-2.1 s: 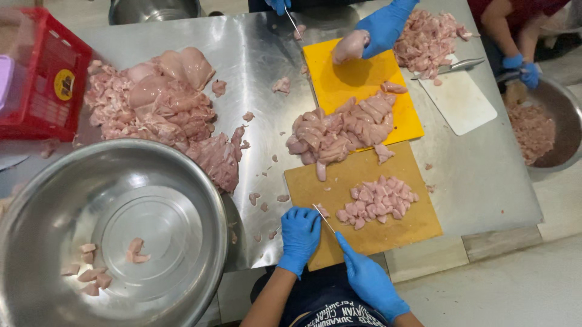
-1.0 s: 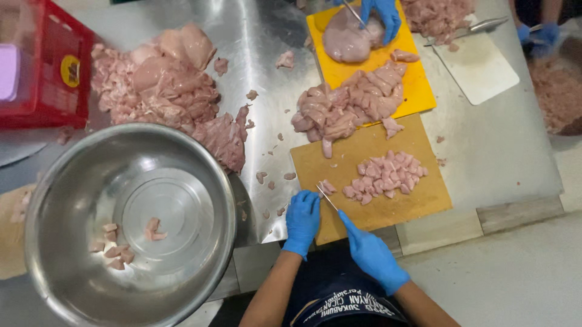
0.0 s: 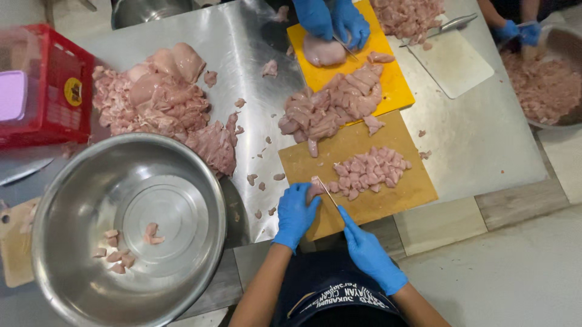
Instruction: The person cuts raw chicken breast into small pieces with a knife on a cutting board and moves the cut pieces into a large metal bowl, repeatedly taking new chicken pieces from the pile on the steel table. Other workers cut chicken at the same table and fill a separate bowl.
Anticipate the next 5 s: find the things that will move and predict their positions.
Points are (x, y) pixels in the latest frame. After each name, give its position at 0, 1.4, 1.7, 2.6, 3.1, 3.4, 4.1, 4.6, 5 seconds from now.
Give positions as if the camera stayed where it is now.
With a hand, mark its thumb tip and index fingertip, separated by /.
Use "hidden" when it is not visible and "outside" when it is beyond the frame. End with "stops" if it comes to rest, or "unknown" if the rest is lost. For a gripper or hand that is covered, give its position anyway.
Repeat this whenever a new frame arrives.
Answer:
red-handled knife: (336, 205) (339, 203) (374, 191) hidden hidden (346, 195) (336, 205) (337, 211) (338, 202)
left hand: (315, 201)/(308, 187) (311, 205)/(306, 196) (314, 199)/(309, 195) (312, 190)/(309, 186) (294, 192)/(284, 180) (324, 198)/(313, 183) (324, 197)/(323, 191) (323, 196)/(321, 190) (319, 202)/(313, 188)
right hand: (345, 231)/(342, 206) (349, 228)/(346, 205) (377, 216)/(378, 194) (316, 155)/(313, 136) unknown

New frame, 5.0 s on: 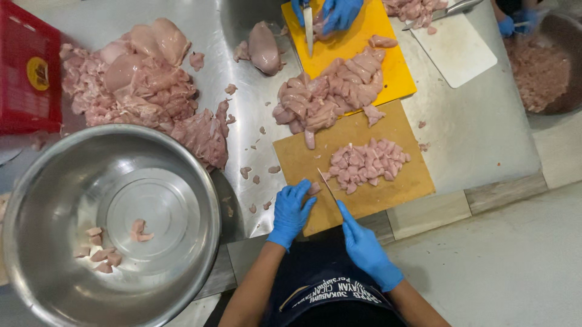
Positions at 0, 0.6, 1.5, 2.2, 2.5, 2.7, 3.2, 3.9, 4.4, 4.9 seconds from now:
red-handled knife: (336, 200) (323, 205) (320, 196) (383, 184) (393, 182) (353, 195) (354, 166) (336, 200) (328, 200) (321, 192)
raw chicken strip: (310, 139) (310, 139) (310, 139) (310, 139) (305, 135) (300, 145) (286, 169) (314, 182) stops
left hand: (315, 200)/(308, 185) (311, 197)/(311, 189) (313, 196)/(313, 188) (324, 181)/(304, 166) (321, 140)/(304, 132) (306, 129)/(295, 120) (288, 167)/(290, 160) (311, 190)/(309, 182) (312, 194)/(317, 183) (310, 193)/(314, 182)
right hand: (344, 226)/(341, 201) (331, 230)/(327, 205) (338, 223)/(329, 199) (398, 211)/(392, 187) (405, 207)/(399, 184) (370, 215)/(358, 194) (360, 188)/(354, 168) (347, 224)/(340, 200) (340, 224)/(333, 200) (336, 218)/(328, 195)

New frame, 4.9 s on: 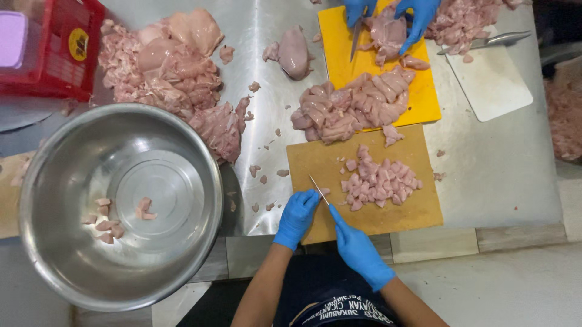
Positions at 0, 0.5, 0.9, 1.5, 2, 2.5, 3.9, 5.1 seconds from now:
red-handled knife: (327, 203) (349, 198) (325, 213) (326, 210) (332, 214) (319, 215) (382, 210) hidden
pile of diced chicken: (380, 182) (380, 182) (380, 182) (380, 182) (380, 182) (380, 182) (380, 182) (377, 168)
raw chicken strip: (323, 192) (315, 191) (315, 191) (316, 192) (317, 190) (311, 195) (324, 194) hidden
left hand: (316, 201)/(321, 191) (315, 200)/(311, 187) (313, 197)/(310, 192) (315, 198)/(313, 192) (314, 195)/(311, 190) (307, 201)/(304, 194) (315, 204)/(308, 190) (387, 177)/(373, 148)
right hand: (338, 231)/(333, 207) (351, 226)/(350, 202) (334, 240)/(332, 215) (334, 236)/(331, 210) (344, 239)/(341, 215) (328, 243)/(325, 216) (390, 239)/(391, 214) (368, 183)/(363, 161)

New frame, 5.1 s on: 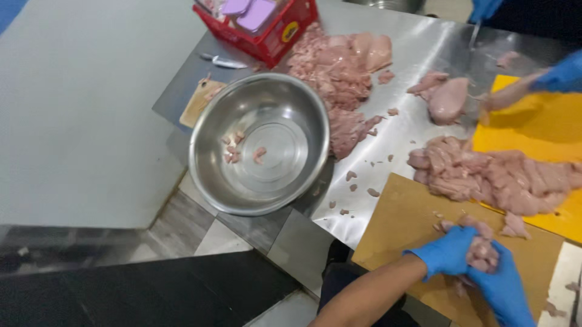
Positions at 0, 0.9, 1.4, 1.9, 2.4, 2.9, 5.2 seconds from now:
pile of diced chicken: (481, 253) (258, 149) stops
small handful of diced chicken: hidden (480, 240) (480, 240) (456, 261) hidden hidden hidden
clump of raw chicken slices: hidden hidden hidden hidden (550, 183) (550, 183) (581, 179)
left hand: (488, 267)/(489, 230) (251, 161)/(247, 141) (438, 249)/(445, 213) (464, 256)/(470, 242) (326, 225)/(336, 217) (303, 235)/(308, 231) (353, 222)/(353, 221)
right hand: (460, 258)/(468, 235) (355, 178)/(358, 159) (433, 267)/(506, 261) (448, 261)/(474, 231) (471, 205)/(473, 203) (309, 97)/(312, 98) outside

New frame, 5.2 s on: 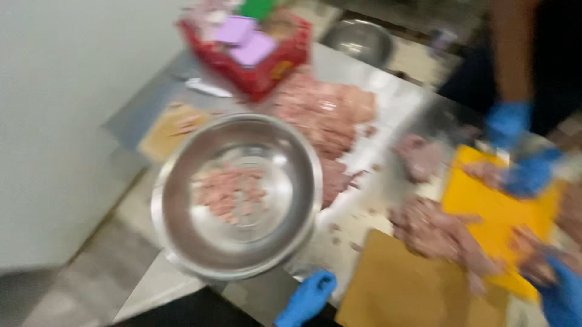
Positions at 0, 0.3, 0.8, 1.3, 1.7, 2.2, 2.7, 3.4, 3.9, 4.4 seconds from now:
clump of raw chicken slices: (535, 259) (436, 297) (441, 306) (451, 315) (470, 313) (469, 309) (452, 322) (453, 309) (455, 316) (443, 314)
left hand: (334, 283)/(333, 280) (370, 300)/(368, 292) outside/(436, 280) (393, 279)/(406, 268) (459, 322)/(461, 317) (463, 318)/(460, 302) (452, 315)/(453, 315) (464, 309)/(456, 302) (459, 321)/(454, 311) (441, 311)/(442, 300)
right hand: (542, 263)/(548, 254) (469, 304)/(467, 288) (453, 300)/(453, 294) (493, 325)/(488, 320) outside/(477, 309) (478, 319)/(469, 300) outside/(463, 325) outside outside outside

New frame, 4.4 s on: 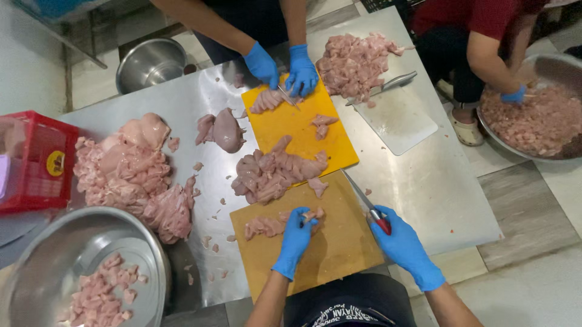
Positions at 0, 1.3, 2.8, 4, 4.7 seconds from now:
red-handled knife: (372, 208) (333, 237) (342, 237) (376, 238) (315, 255)
clump of raw chicken slices: (314, 218) (334, 207) (338, 209) (336, 217) (320, 248)
left hand: (310, 218)/(307, 209) (326, 218)/(323, 211) (328, 229)/(327, 221) (333, 215)/(333, 213) (323, 263)/(313, 249)
right hand: (373, 225)/(377, 209) (355, 268)/(353, 240) (368, 277)/(360, 248) (403, 260)/(401, 233) (356, 294)/(347, 267)

